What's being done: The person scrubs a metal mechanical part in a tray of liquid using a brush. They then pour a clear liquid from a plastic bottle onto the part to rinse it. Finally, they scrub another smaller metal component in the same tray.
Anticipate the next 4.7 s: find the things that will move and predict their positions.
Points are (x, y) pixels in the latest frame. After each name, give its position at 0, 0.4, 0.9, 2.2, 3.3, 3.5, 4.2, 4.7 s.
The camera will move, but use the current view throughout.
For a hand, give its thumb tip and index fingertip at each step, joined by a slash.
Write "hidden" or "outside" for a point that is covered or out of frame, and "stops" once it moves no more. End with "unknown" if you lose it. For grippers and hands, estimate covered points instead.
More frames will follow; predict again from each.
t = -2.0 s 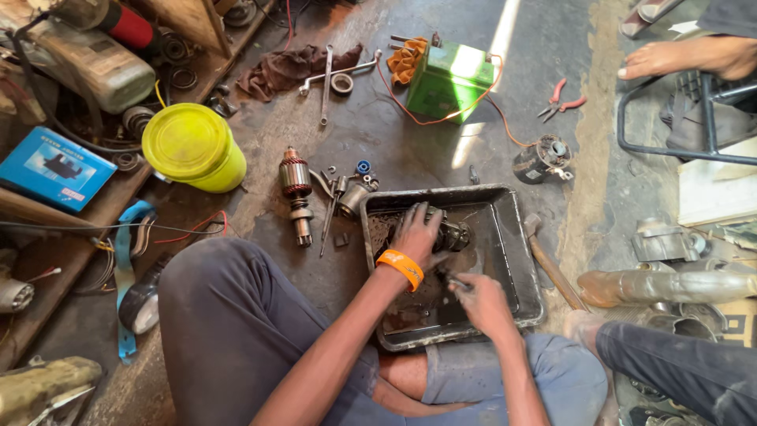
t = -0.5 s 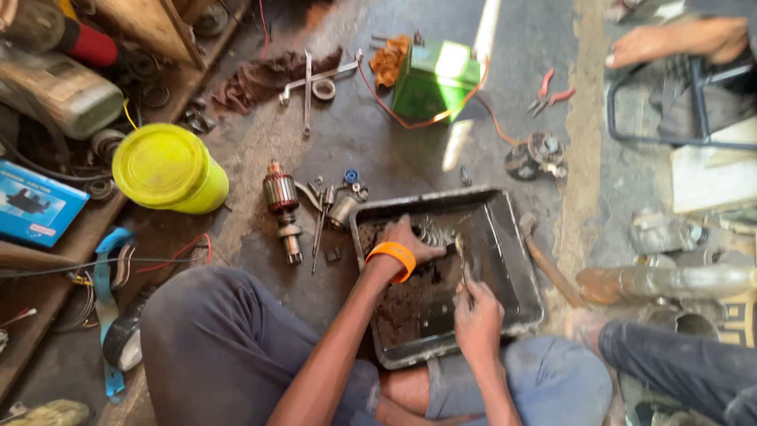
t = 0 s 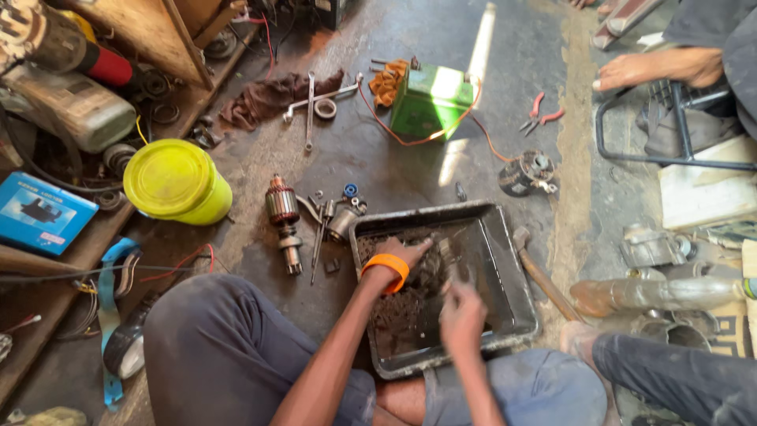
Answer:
small cleaning brush: (451, 267) (468, 262) (459, 287) (462, 290) (464, 282) (456, 270) (457, 277) (443, 303)
left hand: (432, 242)/(396, 247) (436, 247)/(399, 249) (427, 283)/(418, 236) (418, 282)/(427, 232) (419, 277)/(422, 233) (423, 275)/(423, 235) (426, 279)/(423, 238) (415, 276)/(415, 230)
right hand: (451, 289)/(449, 284) (460, 292)/(459, 292) (465, 303)/(468, 293) (468, 304)/(473, 297) (462, 288)/(463, 281) (460, 288)/(463, 281) (455, 290)/(454, 276) (446, 313)/(446, 300)

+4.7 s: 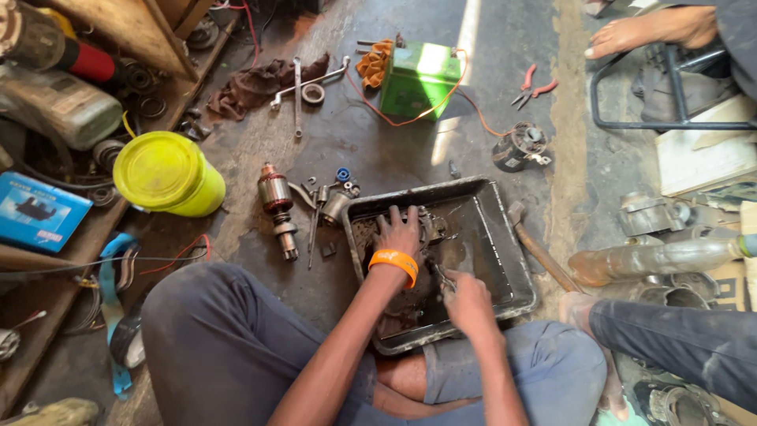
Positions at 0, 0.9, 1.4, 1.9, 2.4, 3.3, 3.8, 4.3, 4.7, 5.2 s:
cast metal starter housing: (426, 230) (420, 234) (426, 237) (430, 237) (433, 238) (431, 239) (432, 239) (425, 237) (421, 242) (423, 245)
small cleaning brush: (442, 277) (444, 248) (459, 279) (451, 245) (474, 260) (449, 259) (449, 294) (435, 271) (458, 291) (439, 250)
left hand: (414, 252)/(411, 206) (415, 254)/(412, 208) (406, 246)/(416, 209) (415, 242)/(420, 217) (415, 240)/(423, 215) (413, 243)/(424, 215) (413, 242)/(423, 212) (408, 241)/(419, 214) (396, 238)/(402, 230) (404, 239)/(408, 224)
right hand: (446, 287)/(446, 275) (450, 263)/(451, 246) (465, 293)/(464, 289) (464, 250)/(451, 238) (486, 275)/(483, 263) (464, 275)/(451, 258) (449, 301)/(452, 290) (445, 290)/(444, 278) (463, 302)/(463, 291) (442, 267)/(443, 252)

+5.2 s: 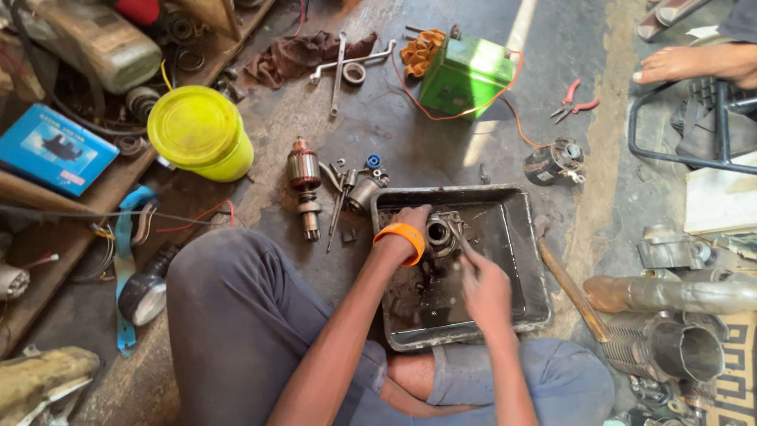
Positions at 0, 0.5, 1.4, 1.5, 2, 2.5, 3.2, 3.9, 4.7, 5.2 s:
cast metal starter housing: (440, 234) (445, 233) (453, 232) (453, 233) (453, 234) (452, 231) (452, 230) (458, 242) (460, 254) (463, 256)
small cleaning brush: (461, 243) (464, 230) (472, 236) (472, 244) (466, 252) (454, 262) (452, 261) (459, 281) (491, 285) (508, 275)
left hand: (422, 226)/(427, 211) (426, 217)/(424, 212) (433, 220)/(430, 205) (428, 227)/(434, 207) (429, 223)/(434, 205) (430, 225)/(435, 206) (437, 245)/(439, 202) (431, 235)/(442, 214) (453, 262)/(451, 224) (450, 258)/(488, 214)
right hand: (463, 260)/(464, 245) (473, 248)/(470, 233) (478, 251)/(478, 233) (476, 258)/(478, 241) (464, 267)/(463, 241) (459, 276)/(458, 258) (449, 272)/(451, 252) (461, 287)/(466, 282) (500, 309)/(499, 290) (516, 295)/(513, 275)

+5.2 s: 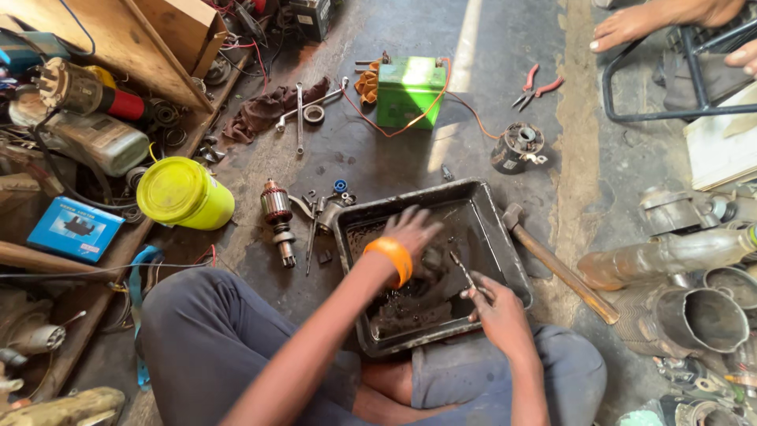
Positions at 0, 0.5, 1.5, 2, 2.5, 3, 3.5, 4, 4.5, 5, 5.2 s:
cast metal starter housing: (426, 263) (411, 264) (412, 259) (409, 254) (408, 254) (415, 252) (412, 250) (411, 255) (410, 246) stops
small cleaning brush: (465, 273) (451, 272) (422, 265) (426, 262) (420, 254) (444, 257) (441, 253) (416, 238) (438, 279) (436, 248) (412, 256)
left hand: (415, 267)/(442, 220) (410, 295)/(412, 224) (387, 256)/(391, 236) (388, 264)/(387, 240) (389, 264)/(387, 240) (389, 262)/(388, 241) (388, 260)/(387, 239) (388, 256)/(391, 241) (408, 259)/(382, 235) stops
right hand: (473, 292)/(472, 274) (460, 287)/(464, 274) (435, 287)/(436, 277) (431, 279)/(428, 272) (432, 279)/(424, 271) (442, 267)/(448, 264) (444, 269)/(444, 262) (429, 253)/(431, 242) (447, 286)/(454, 279) (438, 267)/(438, 260) (422, 273)/(421, 255)

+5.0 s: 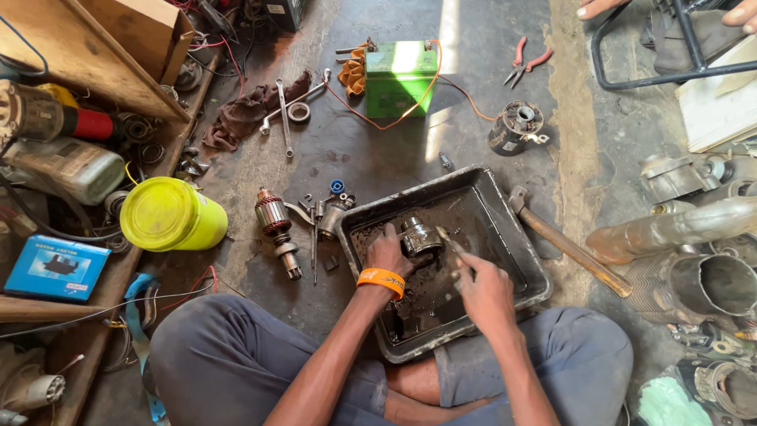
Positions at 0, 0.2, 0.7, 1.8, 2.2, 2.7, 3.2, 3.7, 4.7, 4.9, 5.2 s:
cast metal starter housing: (420, 239) (419, 239) (412, 238) (406, 227) (411, 227) (409, 229) (413, 239) (411, 230) (416, 233) (418, 236) (414, 228)
small cleaning brush: (453, 245) (429, 258) (449, 251) (439, 246) (436, 239) (433, 250) (454, 267) (446, 284) (438, 267) (450, 249) (471, 254)
left hand: (419, 257)/(389, 231) (418, 258)/(389, 230) (424, 251)/(385, 237) (387, 219)/(386, 232) (415, 230)/(395, 215) (414, 228)/(399, 214) (407, 242)/(399, 216) (420, 231)/(397, 199) (424, 236)/(411, 204) (423, 233)/(408, 207) (411, 216)/(392, 213)
right hand: (457, 265)/(456, 256) (442, 274)/(438, 255) (451, 266)/(452, 256) (442, 262)/(440, 237) (456, 262)/(449, 253) (443, 271)/(432, 248) (464, 286)/(467, 278) (452, 295)/(453, 285) (441, 275)/(438, 259) (457, 268)/(458, 248) (475, 277)/(476, 258)

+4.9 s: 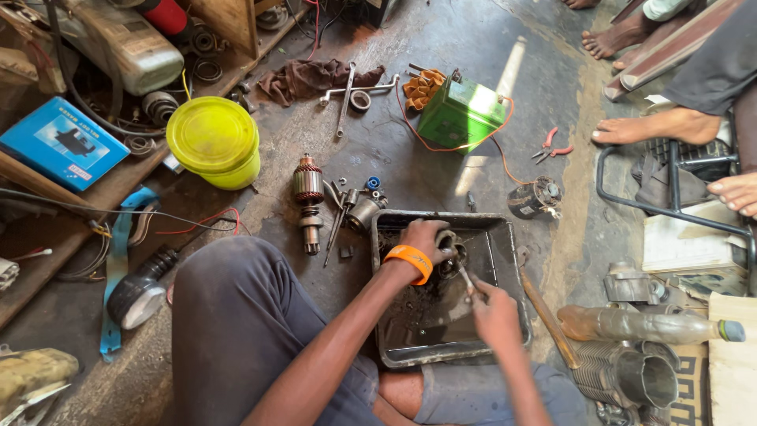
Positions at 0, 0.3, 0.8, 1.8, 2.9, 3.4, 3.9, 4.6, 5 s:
cast metal starter housing: (447, 253) (440, 245) (435, 243) (439, 270) (432, 264) (455, 257) (447, 250) (447, 245) (454, 246)
small cleaning brush: (465, 276) (483, 286) (460, 319) (455, 339) stops
clear plastic bottle with blue cap: (648, 327) (648, 327) (648, 327) (648, 327) (645, 294) (613, 265) (606, 272) (598, 290) (607, 287)
left hand: (455, 252)/(446, 224) (446, 233)/(422, 223) (434, 249)/(414, 219) (444, 271)/(444, 232) (442, 226)/(425, 232) (461, 219)/(449, 233) (448, 212)/(446, 229) (440, 207)/(446, 220) (454, 214)/(457, 227)
right hand: (471, 294)/(474, 277) (486, 308)/(486, 291) (471, 350)/(475, 329) outside (663, 313)/(629, 283) (620, 266)/(660, 254) (621, 276)/(654, 261) (621, 282)/(647, 264) (627, 290)/(651, 272)

